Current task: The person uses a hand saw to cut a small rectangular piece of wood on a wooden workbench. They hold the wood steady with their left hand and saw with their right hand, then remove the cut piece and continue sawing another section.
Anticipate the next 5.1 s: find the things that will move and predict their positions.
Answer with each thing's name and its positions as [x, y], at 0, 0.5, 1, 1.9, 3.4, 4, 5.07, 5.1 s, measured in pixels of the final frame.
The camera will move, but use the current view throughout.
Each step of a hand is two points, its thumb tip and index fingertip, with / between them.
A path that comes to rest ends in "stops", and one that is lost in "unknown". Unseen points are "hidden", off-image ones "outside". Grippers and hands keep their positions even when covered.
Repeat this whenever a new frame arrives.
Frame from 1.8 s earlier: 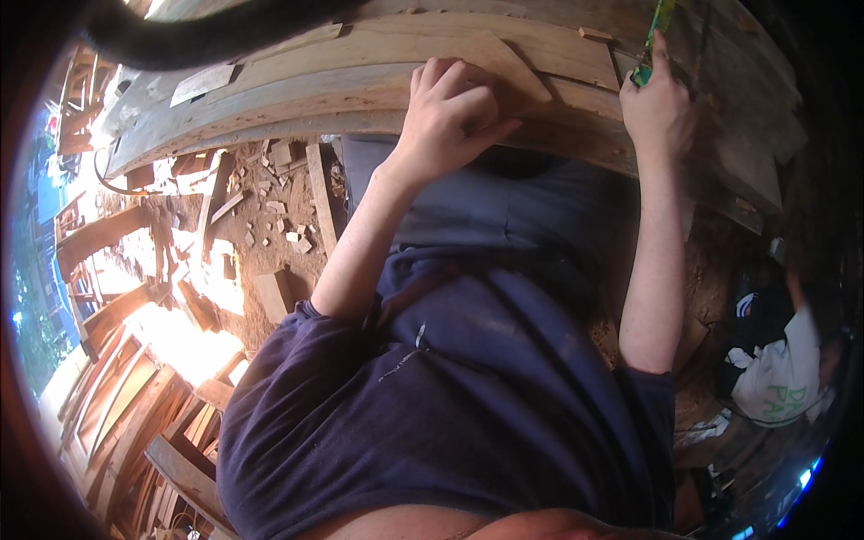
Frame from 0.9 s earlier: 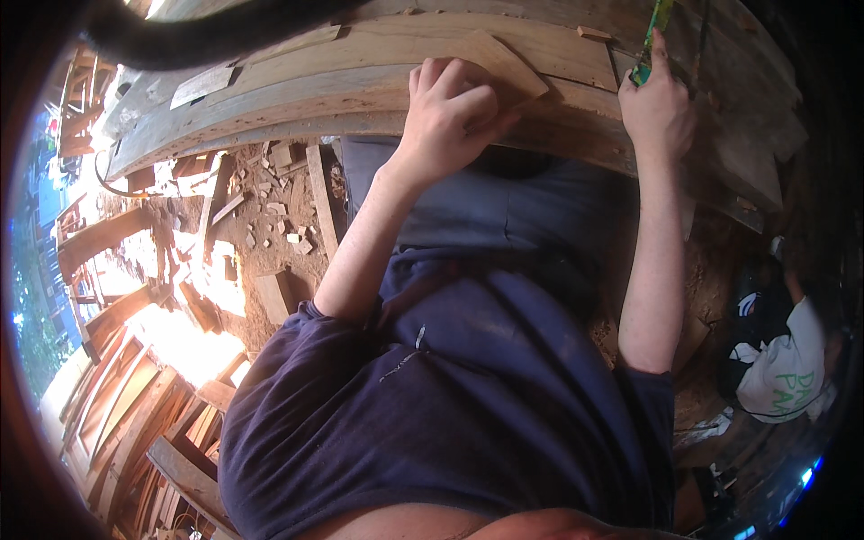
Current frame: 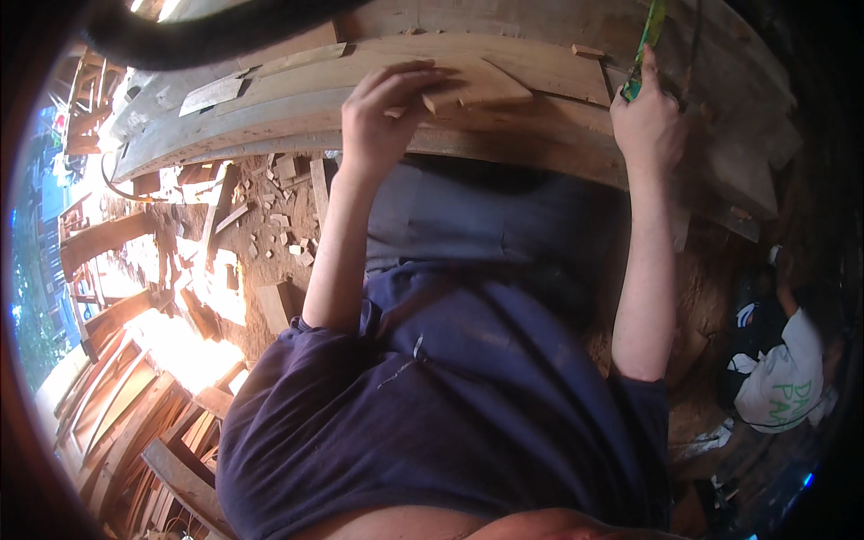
yellow-green hacksaw: [652, 30] [655, 21] [656, 21] outside outside outside hidden hidden
small rectangular brown wood piece: [475, 86] [460, 11] [483, 10] [520, 42] [524, 43] [519, 41] [527, 48] [527, 47]
left hand: [432, 99]/[440, 71] outside outside outside/[524, 17] outside/[532, 17] outside/[522, 8] outside/[530, 14] outside/[530, 13]
right hand: [624, 92]/[646, 47] [623, 91]/[645, 47] [622, 92]/[645, 48] [639, 70]/[638, 58] [605, 75]/[624, 29] [592, 71]/[595, 24] [752, 54]/[750, 93] [743, 56]/[740, 93]

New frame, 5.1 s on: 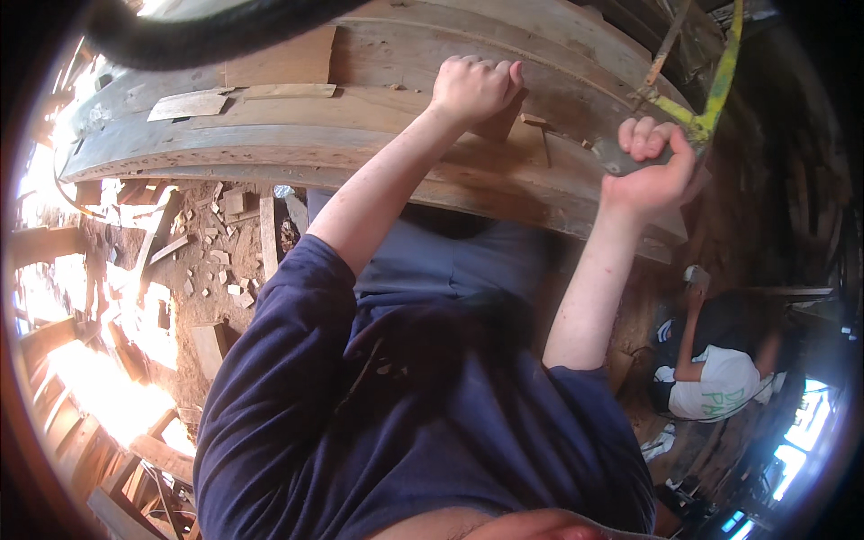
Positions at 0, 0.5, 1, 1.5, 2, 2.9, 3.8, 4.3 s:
yellow-green hacksaw: [721, 78] [574, 80] [576, 82] [570, 81] [627, 71] [557, 80] [543, 95] [541, 92]
small rectangular brown wood piece: [494, 112] [489, 110] [490, 110] [487, 107] [485, 107] [481, 106] [468, 95] [468, 95]
left hand: [517, 66]/[495, 81] [514, 65]/[494, 78] [510, 61]/[491, 76] [507, 61]/[489, 76] [505, 61]/[486, 76] [502, 58]/[484, 76] [369, 18]/outside unknown
right hand: [663, 125]/[657, 151] [557, 139]/[561, 123] [550, 140]/[554, 137] [557, 129]/[556, 147] [588, 122]/[592, 126] [540, 139]/[542, 109] [516, 159]/[533, 120] [517, 151]/[537, 114]

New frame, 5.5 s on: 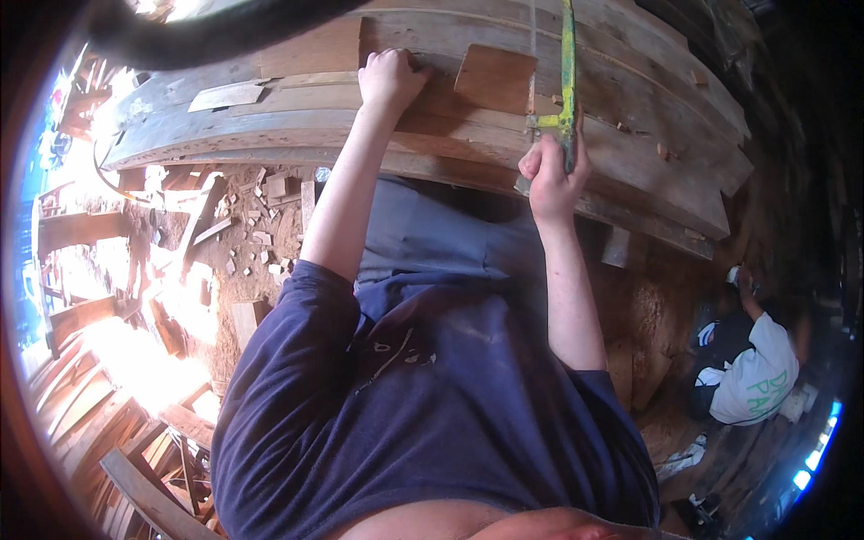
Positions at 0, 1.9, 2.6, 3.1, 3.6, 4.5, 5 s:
small rectangular brown wood piece: [494, 78] [494, 78] [494, 78] [494, 78] [494, 78] [501, 82] [506, 96]
left hand: [430, 72]/[410, 71] [411, 72]/[399, 69] [413, 58]/[403, 57] [413, 56]/[404, 52] [350, 53]/[296, 50] [521, 43]/[504, 58] [522, 58]/[511, 72]

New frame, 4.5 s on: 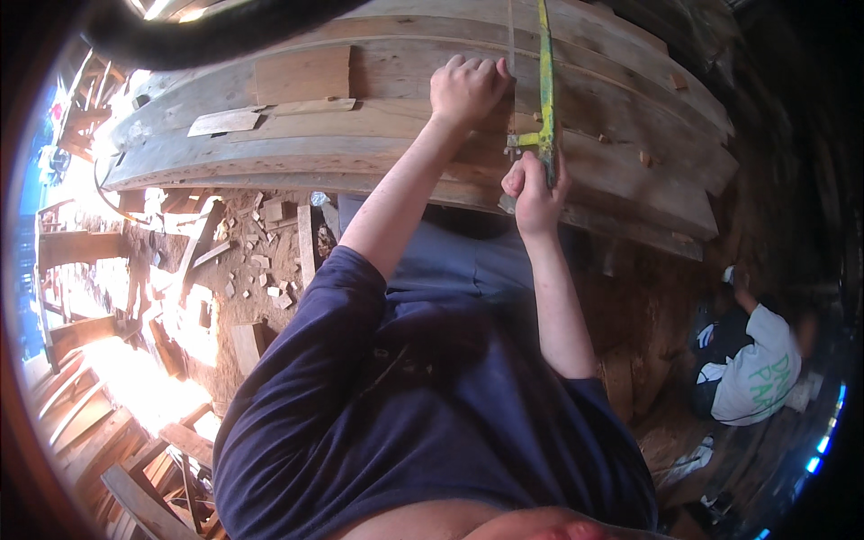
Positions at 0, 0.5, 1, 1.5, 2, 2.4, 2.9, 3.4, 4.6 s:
yellow-green hacksaw: [547, 84] [544, 71] [545, 76] [545, 114] [568, 99] [563, 108] [552, 119] [558, 122] [565, 115]
small rectangular brown wood piece: [485, 103] [489, 116] [489, 113] [493, 105] [504, 120] stops
left hand: [502, 64]/[487, 79] [504, 78]/[493, 92] [505, 75]/[494, 91] [508, 60]/[495, 82] [519, 76]/[507, 96] [517, 72]/[504, 95] stops
right hand: [526, 154]/[539, 119] [528, 139]/[546, 99] [527, 146]/[550, 105] [528, 189]/[553, 142] [539, 170]/[565, 128] [536, 179]/[562, 136] [531, 177]/[558, 133] stops

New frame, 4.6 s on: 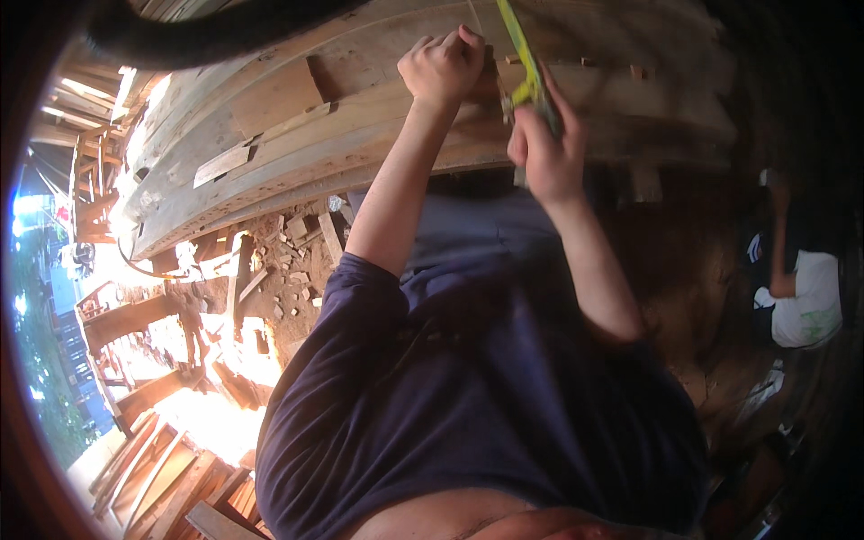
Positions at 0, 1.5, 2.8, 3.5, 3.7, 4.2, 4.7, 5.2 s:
right hand: [511, 115]/[521, 64] [521, 144]/[535, 91] [513, 135]/[523, 76] [512, 129]/[524, 71] [529, 142]/[538, 89] [515, 119]/[527, 69] [516, 135]/[530, 78] [518, 157]/[531, 93]

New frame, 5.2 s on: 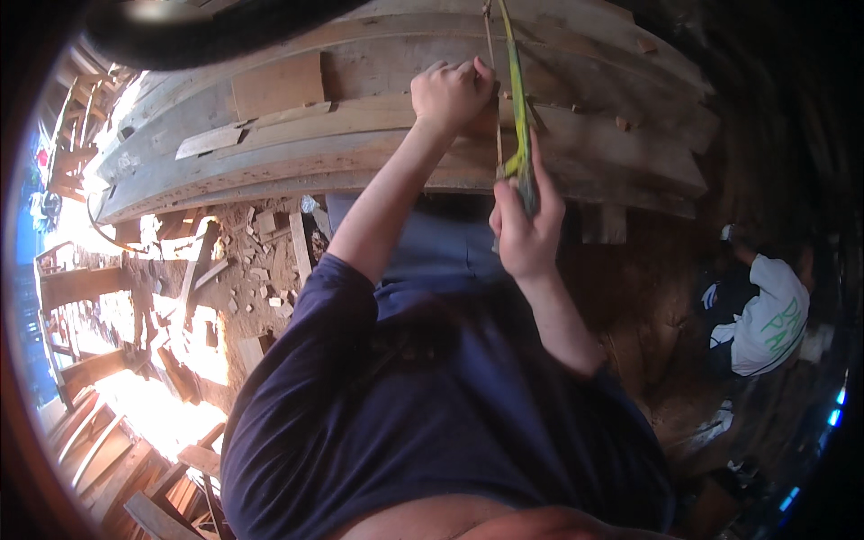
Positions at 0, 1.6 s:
yellow-green hacksaw: [518, 100] [514, 46]
small rectangular brown wood piece: [470, 111] [431, 110]
left hand: [477, 59]/[469, 82] [443, 70]/[437, 71]
right hand: [506, 185]/[528, 130] [510, 109]/[525, 71]

